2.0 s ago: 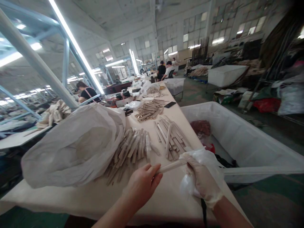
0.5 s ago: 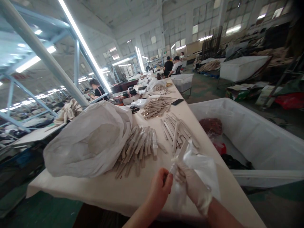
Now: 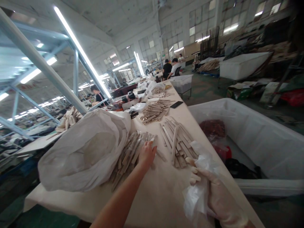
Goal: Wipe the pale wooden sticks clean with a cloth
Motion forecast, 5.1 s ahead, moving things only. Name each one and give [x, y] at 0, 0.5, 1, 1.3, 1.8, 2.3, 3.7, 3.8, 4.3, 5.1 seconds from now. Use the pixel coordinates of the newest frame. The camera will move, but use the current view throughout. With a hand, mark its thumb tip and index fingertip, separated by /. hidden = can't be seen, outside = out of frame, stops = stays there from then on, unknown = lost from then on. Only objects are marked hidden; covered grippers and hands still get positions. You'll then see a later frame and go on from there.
white translucent cloth: [199, 187] [207, 158] [206, 169] [198, 183] [188, 210] [184, 222] [188, 219] [186, 219] [188, 222] [185, 195]
bundle of pale sticks: hidden hidden [163, 136] [162, 151] [162, 167] [162, 168] [116, 142] [135, 146] [160, 176] [154, 195]
right hand: [195, 169]/[192, 160] [208, 161]/[203, 155] [207, 163]/[202, 161] [196, 166]/[190, 166] [174, 188]/[171, 195] [171, 206]/[167, 211] [179, 196]/[179, 199] [177, 196]/[184, 207] [178, 190]/[173, 202] [176, 173]/[184, 186]

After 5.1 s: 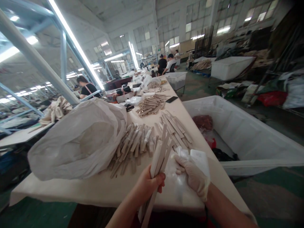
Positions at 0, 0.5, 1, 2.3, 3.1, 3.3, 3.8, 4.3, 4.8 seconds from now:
white translucent cloth: [182, 172] [186, 166] [185, 168] [174, 168] [175, 191] [174, 188] [178, 180] [184, 165] [183, 163]
bundle of pale sticks: [157, 172] [157, 184] [154, 180] [137, 141] [139, 154] [153, 157] [146, 158] [141, 181] [147, 184]
left hand: [166, 173]/[161, 174] [162, 188]/[161, 191] [165, 179]/[161, 181] [141, 141]/[139, 143] [150, 160]/[146, 159] [160, 165]/[157, 163] [156, 156]/[154, 158] [147, 187]/[148, 189] [153, 194]/[153, 196]
right hand: [174, 155]/[180, 166] [177, 148]/[179, 158] [169, 161]/[165, 164] [169, 154]/[165, 154] [167, 173]/[164, 170] [166, 169]/[163, 172] [171, 162]/[173, 172] [178, 149]/[178, 155] [180, 145]/[180, 152]

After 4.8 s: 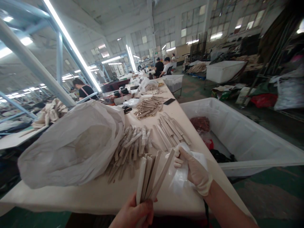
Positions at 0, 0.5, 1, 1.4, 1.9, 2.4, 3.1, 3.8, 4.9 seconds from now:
white translucent cloth: [183, 167] [184, 167] [181, 175] [184, 167] [168, 179] [167, 172] [168, 190] [173, 174] [185, 165]
bundle of pale sticks: [146, 190] [147, 193] [148, 188] [148, 184] [142, 169] [141, 150] [150, 169] [148, 172] [151, 182]
right hand: [180, 148]/[179, 155] [180, 148]/[179, 154] [161, 174]/[161, 182] [168, 157]/[164, 165] [161, 158]/[159, 164] [165, 154]/[161, 157] [160, 174]/[160, 181] [164, 169]/[165, 174] [168, 158]/[171, 169]

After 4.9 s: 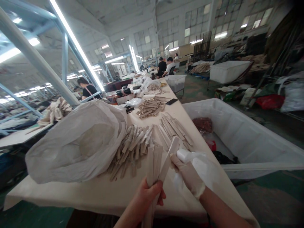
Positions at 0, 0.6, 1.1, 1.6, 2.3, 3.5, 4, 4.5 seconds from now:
white translucent cloth: [188, 165] [181, 179] [171, 170] [170, 165] [182, 167] hidden [172, 171] [165, 172]
bundle of pale sticks: [153, 181] [152, 179] [131, 144] [146, 148] [148, 183] [146, 179] [137, 174] [122, 154]
left hand: [164, 181]/[160, 184] [161, 178]/[157, 183] [135, 146]/[134, 146] [150, 151]/[147, 152] [156, 178]/[157, 182] [155, 175]/[152, 187] [146, 166]/[143, 177] [136, 154]/[134, 157]
right hand: [171, 158]/[173, 169] [169, 161]/[172, 174] [168, 150]/[164, 149] [170, 149]/[167, 151] [174, 153]/[175, 160] unknown

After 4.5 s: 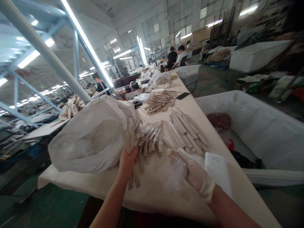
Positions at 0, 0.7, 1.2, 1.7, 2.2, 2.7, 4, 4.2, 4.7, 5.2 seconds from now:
white translucent cloth: [176, 172] [178, 191] [182, 184] [181, 177] [193, 179] [191, 197] [192, 186] [192, 184] [188, 178] [179, 169]
bundle of pale sticks: [130, 151] [159, 174] [156, 179] [156, 183] [146, 162] [159, 174] [165, 180] [162, 187] [155, 180] [133, 140]
left hand: [144, 151]/[142, 153] [168, 179]/[166, 177] [165, 175]/[163, 178] [171, 187]/[166, 182] [155, 163]/[151, 162] [165, 168]/[167, 174] [168, 181]/[168, 186] [169, 183]/[167, 186] [161, 176]/[158, 181] [137, 137]/[137, 138]
right hand: [178, 152]/[171, 152] [170, 174]/[166, 176] [176, 166]/[176, 168] [179, 161]/[177, 163] [179, 165]/[175, 170] [180, 167]/[182, 176] unknown

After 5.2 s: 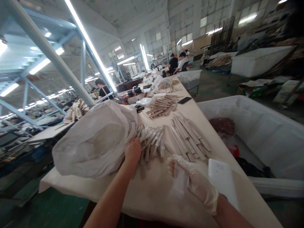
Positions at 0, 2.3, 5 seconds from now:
white translucent cloth: [181, 176] [170, 181] hidden
bundle of pale sticks: [134, 144] [142, 203] outside
left hand: [138, 142]/[138, 142] [148, 216]/[151, 217] outside
right hand: [176, 160]/[172, 160] [158, 173]/[158, 167] unknown

